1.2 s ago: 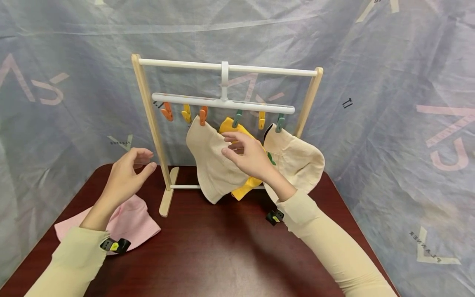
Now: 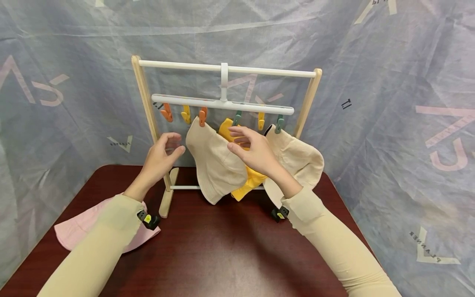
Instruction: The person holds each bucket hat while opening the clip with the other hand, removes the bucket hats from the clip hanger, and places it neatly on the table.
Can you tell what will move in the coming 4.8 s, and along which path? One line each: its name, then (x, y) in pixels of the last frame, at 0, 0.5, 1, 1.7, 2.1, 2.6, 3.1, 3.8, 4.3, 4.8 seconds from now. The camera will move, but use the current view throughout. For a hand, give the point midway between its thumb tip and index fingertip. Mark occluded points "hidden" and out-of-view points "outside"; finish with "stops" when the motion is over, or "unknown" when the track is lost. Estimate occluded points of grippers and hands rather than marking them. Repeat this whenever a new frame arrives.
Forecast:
left hand: (182, 141) (186, 133) (190, 129) (189, 129) (188, 129) (187, 130) (187, 132) stops

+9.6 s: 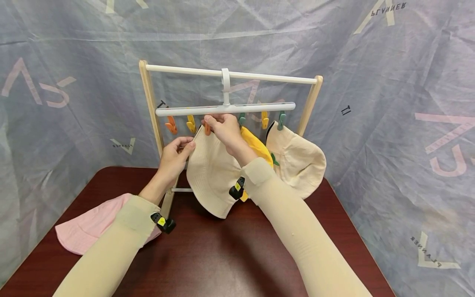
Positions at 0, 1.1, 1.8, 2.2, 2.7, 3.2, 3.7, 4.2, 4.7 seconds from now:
left hand: (195, 141) (195, 142) (195, 144) (193, 146) (192, 148) (189, 149) (187, 150) (184, 151) (182, 152)

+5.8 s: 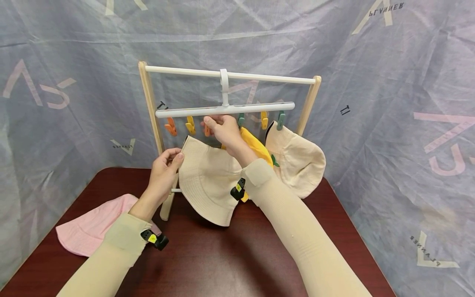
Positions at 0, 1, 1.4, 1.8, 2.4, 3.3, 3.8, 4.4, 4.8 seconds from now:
right hand: (204, 118) (204, 118) (204, 119) (204, 118) (204, 118) (206, 119) (208, 122) (218, 128) (231, 136)

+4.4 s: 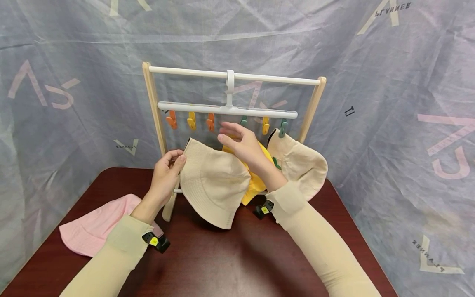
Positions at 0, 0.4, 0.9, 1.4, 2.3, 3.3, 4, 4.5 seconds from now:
left hand: (185, 154) (184, 155) (184, 155) (183, 156) (181, 156) (179, 156) stops
right hand: (220, 130) (234, 139) (246, 149) (253, 157) (255, 175) (238, 202) (233, 208) (233, 210)

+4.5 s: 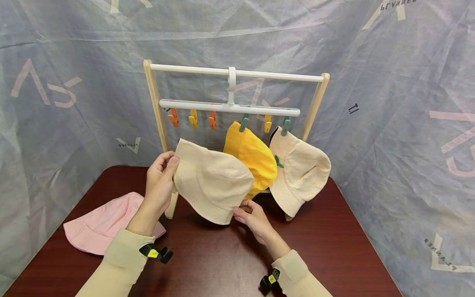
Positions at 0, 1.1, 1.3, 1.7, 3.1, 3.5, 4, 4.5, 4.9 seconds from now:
plain beige bucket hat: (212, 181) (206, 185) (204, 186) (201, 189) (191, 198) (189, 200) (186, 203) (184, 208) (184, 211)
left hand: (178, 155) (168, 162) (165, 164) (160, 169) (147, 190) (143, 195) (139, 204) (139, 212) (139, 217)
right hand: (235, 208) (236, 209) (236, 208) (235, 208) (231, 207) (228, 206) (225, 206) stops

